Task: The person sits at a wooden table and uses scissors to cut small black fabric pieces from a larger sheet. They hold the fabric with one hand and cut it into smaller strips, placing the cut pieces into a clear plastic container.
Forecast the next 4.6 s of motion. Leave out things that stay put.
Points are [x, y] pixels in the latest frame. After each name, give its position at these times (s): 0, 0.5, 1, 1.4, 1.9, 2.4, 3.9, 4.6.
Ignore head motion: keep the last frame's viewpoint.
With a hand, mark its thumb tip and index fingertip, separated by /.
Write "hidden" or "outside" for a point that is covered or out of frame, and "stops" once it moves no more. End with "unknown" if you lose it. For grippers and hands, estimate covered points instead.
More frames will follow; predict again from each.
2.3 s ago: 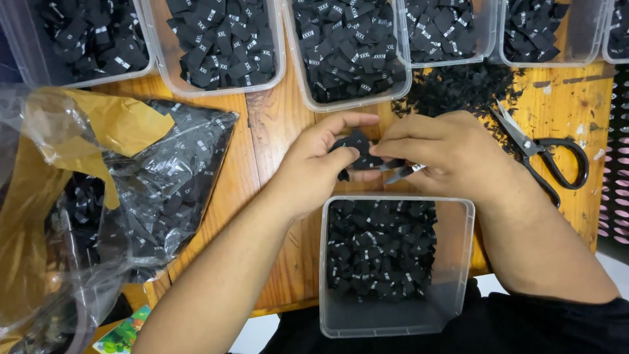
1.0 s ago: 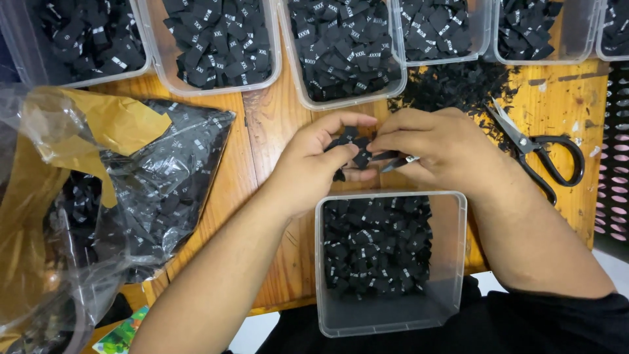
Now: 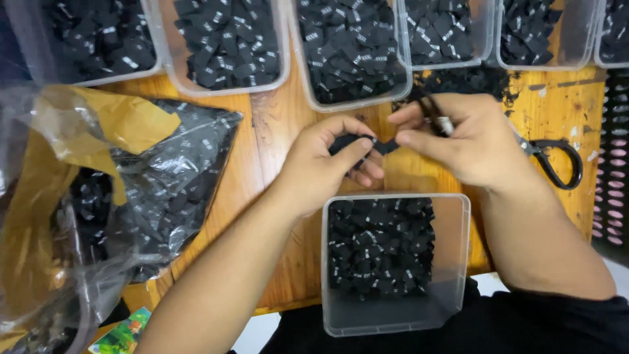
small black thread snips: [435, 116] [196, 6] outside [425, 127] [419, 157] [426, 126] [384, 130] [408, 131]
handful of black fabric labels: [348, 145] [351, 140] [349, 139] [345, 140] [348, 146] [346, 148] [331, 145] [343, 150]
black fabric size label: [385, 147] [380, 142] [380, 142] [380, 138] [379, 147] [385, 141] [364, 127] [378, 143]
left hand: [370, 142]/[372, 141] [372, 138]/[374, 138] [371, 138]/[375, 139] [372, 136]/[376, 134] [378, 142]/[381, 141] [380, 145]/[382, 140] [361, 132]/[357, 122] [384, 144]/[378, 128]
right hand: [397, 139]/[393, 121] [194, 43]/[186, 31] [261, 4]/[301, 36] [388, 144]/[394, 131] [394, 154]/[389, 139] [392, 139]/[398, 144] [389, 138]/[382, 150] [384, 144]/[380, 136]

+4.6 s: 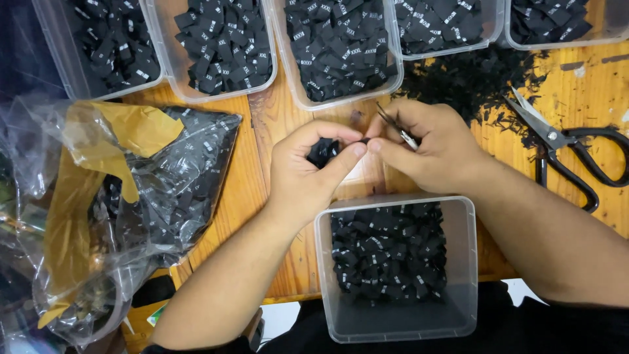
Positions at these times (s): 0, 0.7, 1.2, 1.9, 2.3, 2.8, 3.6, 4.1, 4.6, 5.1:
small black thread snips: [398, 128] [372, 130] [368, 135] [366, 135] [366, 136] [368, 137] [371, 137] [371, 133] [369, 136] [399, 129]
black fabric size label: [363, 142] [351, 130] [353, 134] [352, 133] [353, 133] [356, 134] [358, 135] [358, 135] [357, 134] [350, 129]
left hand: [365, 143]/[357, 127] [347, 135]/[345, 127] [352, 133]/[349, 125] [353, 133]/[350, 125] [352, 133]/[349, 125] [355, 134]/[354, 129] [356, 135]/[355, 125] [356, 134]/[354, 125] [357, 136]/[355, 127] [345, 134]/[348, 123]
right hand: [372, 142]/[368, 134] [378, 138]/[371, 144] [373, 139]/[370, 146] [373, 139]/[376, 152] [372, 138]/[376, 154] [377, 138]/[377, 157] [380, 138]/[382, 158] [385, 133]/[387, 158] [381, 135]/[384, 160] [374, 145]/[373, 140]

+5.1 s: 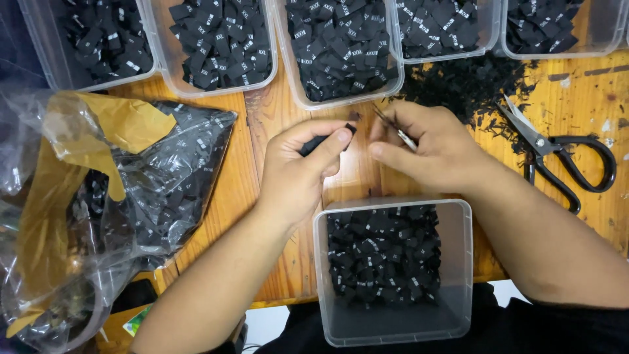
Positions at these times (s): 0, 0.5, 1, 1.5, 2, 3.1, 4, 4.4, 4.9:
small black thread snips: [398, 131] [395, 128] [393, 128] [389, 134] [393, 129] [393, 128] [395, 140] [389, 147] [379, 150]
handful of black fabric labels: [313, 146] [314, 147] [318, 148] [320, 149] [308, 148] [280, 148] [327, 158] [336, 162] [338, 168]
black fabric size label: [350, 129] [352, 135] [356, 135] [358, 150] [352, 142] [320, 119] hidden hidden hidden
left hand: [345, 134]/[348, 123] [349, 135]/[343, 126] [356, 138]/[349, 121] [352, 137]/[353, 126] [345, 131]/[339, 120] [316, 126]/[312, 127] [328, 168]/[357, 130] [335, 163]/[364, 133] [339, 166]/[365, 147]
right hand: [373, 146]/[372, 141] [368, 148]/[364, 139] [370, 147]/[368, 144] [371, 151]/[369, 150] [373, 151]/[367, 145] [367, 148]/[362, 133] [361, 156]/[360, 141] [357, 160]/[357, 152] [358, 160]/[353, 153]

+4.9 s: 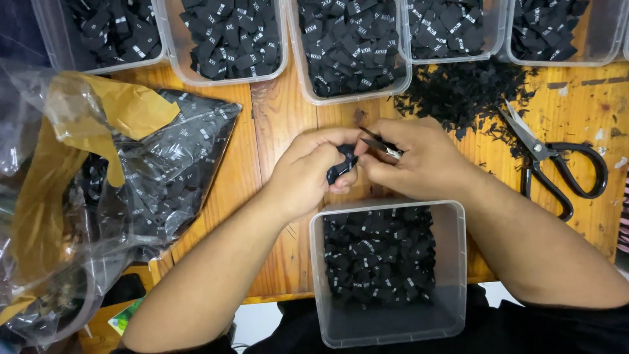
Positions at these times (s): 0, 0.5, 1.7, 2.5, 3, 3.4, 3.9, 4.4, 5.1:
small black thread snips: [382, 147] [403, 139] [402, 124] [410, 111] [401, 125] [388, 143] [403, 132] [408, 134] [410, 126]
handful of black fabric labels: [340, 164] [336, 162] [324, 149] [338, 152] [322, 147] [319, 147] [320, 148] [316, 147] [322, 152]
black fabric size label: hidden [360, 147] [361, 138] [367, 132] [364, 136] [363, 145] [362, 138] [359, 142] [363, 143]
left hand: [341, 161]/[368, 144] [350, 141]/[365, 133] [360, 140]/[361, 131] [345, 141]/[358, 137] [351, 143]/[350, 134] [354, 140]/[353, 134] [361, 147]/[357, 134] [358, 145]/[355, 136] [359, 148]/[357, 144]
right hand: [361, 156]/[357, 149] [373, 139]/[369, 133] [374, 141]/[371, 133] [383, 129]/[382, 124] [374, 142]/[371, 122] [365, 154]/[368, 149] [373, 143]/[372, 141] [374, 147]/[373, 137] [375, 141]/[374, 132]

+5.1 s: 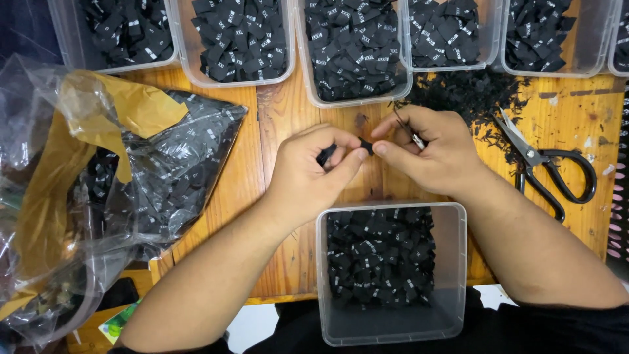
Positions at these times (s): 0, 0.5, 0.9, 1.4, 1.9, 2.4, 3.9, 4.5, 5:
small black thread snips: [411, 131] [404, 130] [389, 135] [374, 151] [370, 153] stops
left hand: [362, 151]/[360, 147] [365, 151]/[365, 151] [359, 145]/[362, 157] [359, 148]/[362, 162] [360, 154]/[364, 165] [361, 155]/[363, 167] stops
right hand: [377, 145]/[375, 136] [376, 141]/[376, 139] [394, 133]/[374, 151] [381, 147]/[371, 163] [378, 150]/[368, 166] [378, 151]/[368, 167] [379, 152]/[370, 167] stops

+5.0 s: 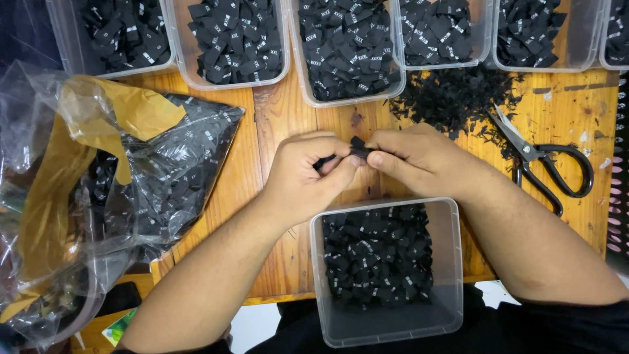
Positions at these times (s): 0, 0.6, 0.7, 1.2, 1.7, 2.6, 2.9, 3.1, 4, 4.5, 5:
small black thread snips: [366, 153] [366, 153] [366, 153] [372, 142] [389, 145] [395, 140] [390, 144] [388, 143] [369, 145] stops
handful of black fabric labels: [322, 162] [324, 163] [324, 163] [324, 162] [329, 165] [330, 167] [331, 166] [331, 166] [305, 148] stops
left hand: [355, 156]/[354, 166] [356, 157]/[352, 165] [356, 157]/[354, 165] [358, 154]/[355, 166] [362, 159]/[359, 169] [364, 164]/[360, 175] [366, 164]/[362, 174] [366, 165]/[360, 172] [350, 142]/[348, 131] [353, 144]/[351, 133] [352, 145]/[352, 135]
right hand: [374, 150]/[370, 167] [375, 149]/[367, 165] [375, 149]/[365, 165] [376, 140]/[369, 153] [367, 157]/[368, 150] [372, 159]/[375, 153] [370, 161]/[373, 157] [369, 157]/[371, 158] [375, 142]/[373, 154] [372, 142]/[376, 155] [370, 145]/[377, 158]

